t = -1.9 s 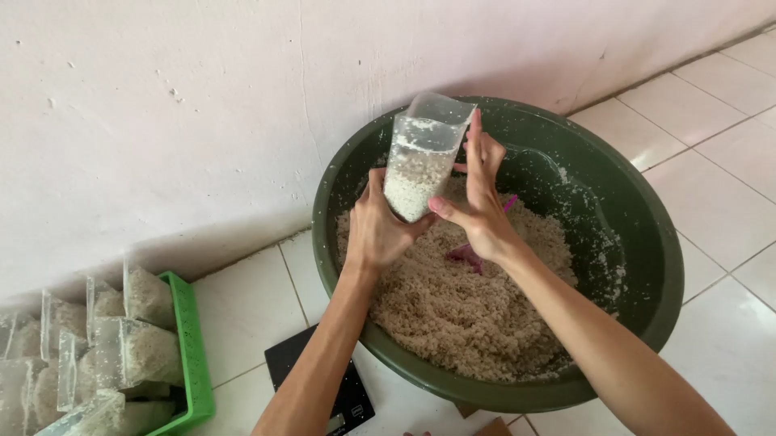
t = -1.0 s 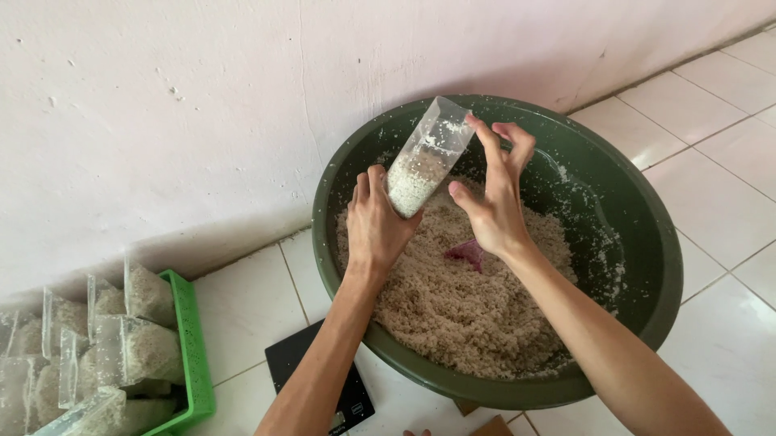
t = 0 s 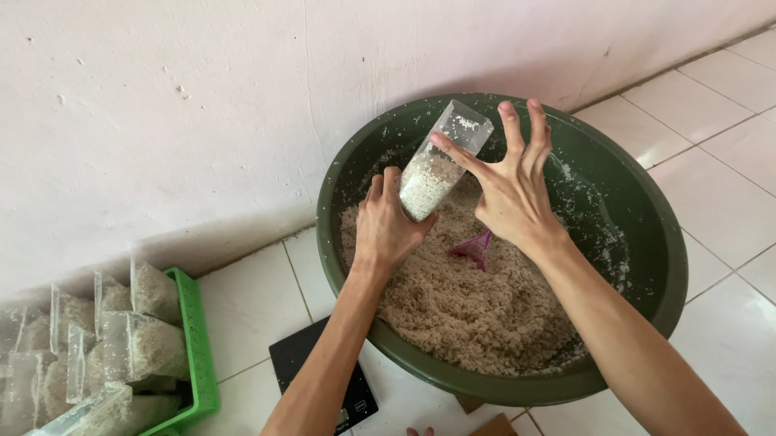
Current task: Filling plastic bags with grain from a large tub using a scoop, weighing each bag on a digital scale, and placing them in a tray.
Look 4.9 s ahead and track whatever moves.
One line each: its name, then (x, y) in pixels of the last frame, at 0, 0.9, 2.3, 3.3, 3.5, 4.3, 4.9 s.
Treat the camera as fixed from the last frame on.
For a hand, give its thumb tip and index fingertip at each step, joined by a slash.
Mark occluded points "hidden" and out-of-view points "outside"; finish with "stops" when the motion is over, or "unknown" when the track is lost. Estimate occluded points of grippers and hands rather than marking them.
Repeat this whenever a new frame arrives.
clear plastic bag of grain: (439, 162) (442, 164) (477, 136) (372, 162) (369, 160) (379, 182) (373, 174)
left hand: (433, 218)/(402, 177) (432, 219)/(402, 178) (393, 194)/(396, 178) (409, 189)/(365, 151) (400, 186)/(361, 153) (422, 191)/(386, 154) (414, 185)/(381, 165)
right hand: (496, 173)/(437, 136) (511, 190)/(493, 125) (446, 199)/(461, 143) (452, 225)/(432, 163) (469, 210)/(452, 136) (474, 199)/(448, 152) (452, 219)/(459, 228)

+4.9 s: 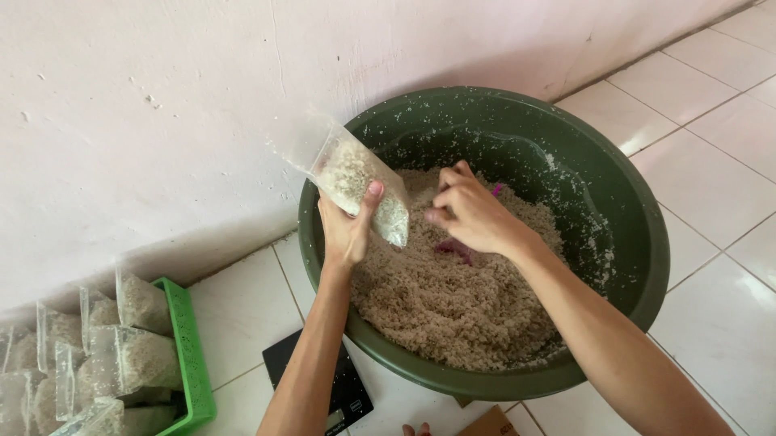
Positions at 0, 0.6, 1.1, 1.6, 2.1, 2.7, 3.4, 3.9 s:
clear plastic bag of grain: (349, 177) (368, 173) (445, 142) (481, 127) (470, 139) (288, 268) (291, 369) (300, 379)
left hand: (390, 186)/(359, 167) (413, 205)/(365, 159) (414, 192)/(397, 163) (398, 212)/(408, 204) (423, 234)/(410, 187) (305, 357)/(258, 301) (269, 427)/(258, 393) (285, 424)/(278, 397)
right hand: (434, 217)/(441, 226) (386, 239)/(388, 167) (396, 203)/(425, 145) (436, 166)/(473, 137) (435, 177)/(455, 143) (291, 378)/(295, 240) (297, 412)/(305, 370) (320, 405)/(316, 378)

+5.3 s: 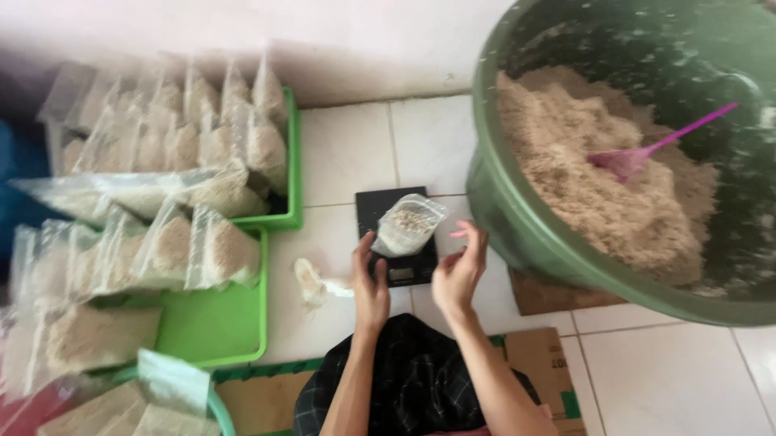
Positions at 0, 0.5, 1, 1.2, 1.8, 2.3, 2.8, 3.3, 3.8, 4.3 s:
pink plastic scoop: (635, 157) (635, 157) (674, 170) (678, 153) (693, 145) (528, 157) (450, 181) (438, 189) (427, 198) (430, 199)
right hand: (454, 259)/(456, 225) (658, 144)/(649, 113) (702, 163)/(718, 187) (739, 166)/(744, 189) (760, 159)/(746, 164) (595, 142)/(592, 150) (499, 151)/(501, 157) (471, 162)/(477, 150) (471, 181)/(453, 171) (477, 186)/(464, 178)

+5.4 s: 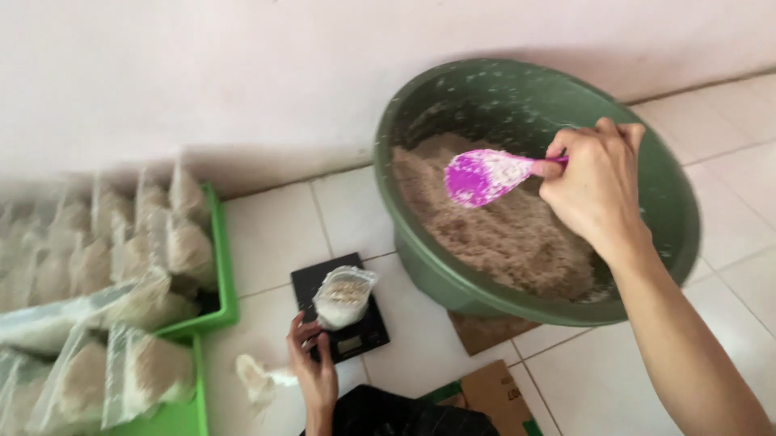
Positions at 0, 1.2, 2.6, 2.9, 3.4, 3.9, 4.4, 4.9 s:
pink plastic scoop: (490, 174) (541, 199) (420, 223) (368, 247) (356, 260) (349, 269) (352, 265) (353, 262)
right hand: (548, 167)/(550, 166) (583, 201)/(583, 207) (464, 211)/(465, 210) (411, 215)/(410, 223) (389, 233)/(389, 230) (378, 249)/(373, 245) (375, 242)/(382, 240) (375, 241)/(384, 237)

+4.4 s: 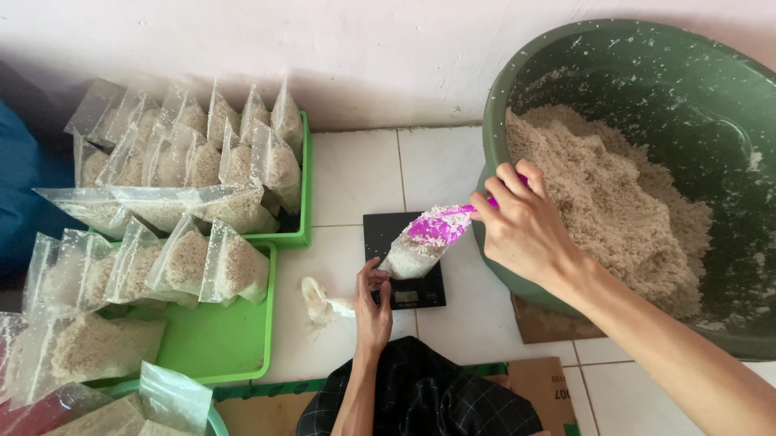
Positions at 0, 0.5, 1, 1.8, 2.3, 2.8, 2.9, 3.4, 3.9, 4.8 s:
pink plastic scoop: (441, 225) (443, 223) (444, 223) (434, 234) (449, 219) (642, 173) (661, 203) (623, 212) stops
left hand: (385, 281)/(380, 260) (386, 282)/(383, 263) (386, 282)/(385, 262) (389, 283)/(388, 261) (389, 282)/(385, 259) (388, 282)/(378, 261) (388, 282)/(379, 261) (391, 284)/(380, 262) (392, 282)/(386, 264) (396, 247)/(392, 242)
right hand: (472, 207)/(479, 207) (473, 206)/(484, 204) (473, 206)/(482, 206) (469, 217)/(468, 210) (488, 200)/(497, 196) (738, 176)/(728, 171) (690, 202)/(742, 184) (659, 223)/(616, 190) (622, 219)/(580, 165) (431, 246)/(437, 235)

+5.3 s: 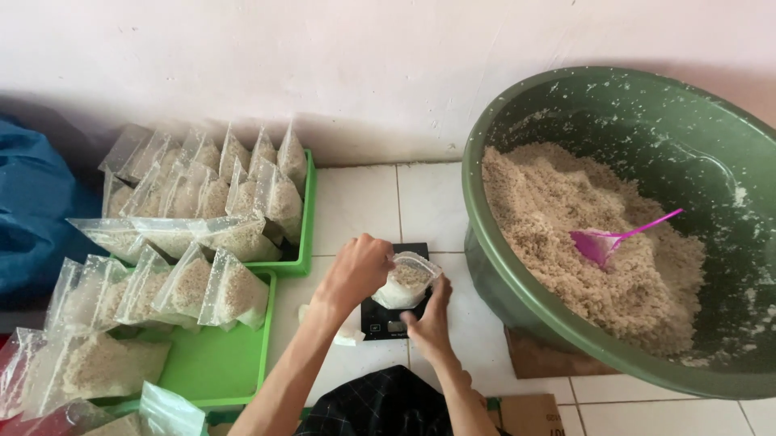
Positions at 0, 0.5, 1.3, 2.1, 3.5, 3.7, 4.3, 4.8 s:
clear plastic bag of grain: (406, 281) (406, 284) (408, 287) (440, 278) stops
left hand: (390, 263)/(390, 261) (391, 252)/(399, 255) (425, 260)/(437, 255) (629, 103)/(608, 97) (625, 130)/(607, 102) (645, 106)/(615, 96) (727, 116)/(709, 58) (610, 186)/(592, 202)
right hand: (403, 312)/(441, 270) (397, 315)/(430, 274) (425, 317)/(440, 274) (641, 146)/(628, 100) outside/(734, 84) (623, 162)/(579, 179) (595, 144)/(608, 110) (636, 143)/(611, 154)

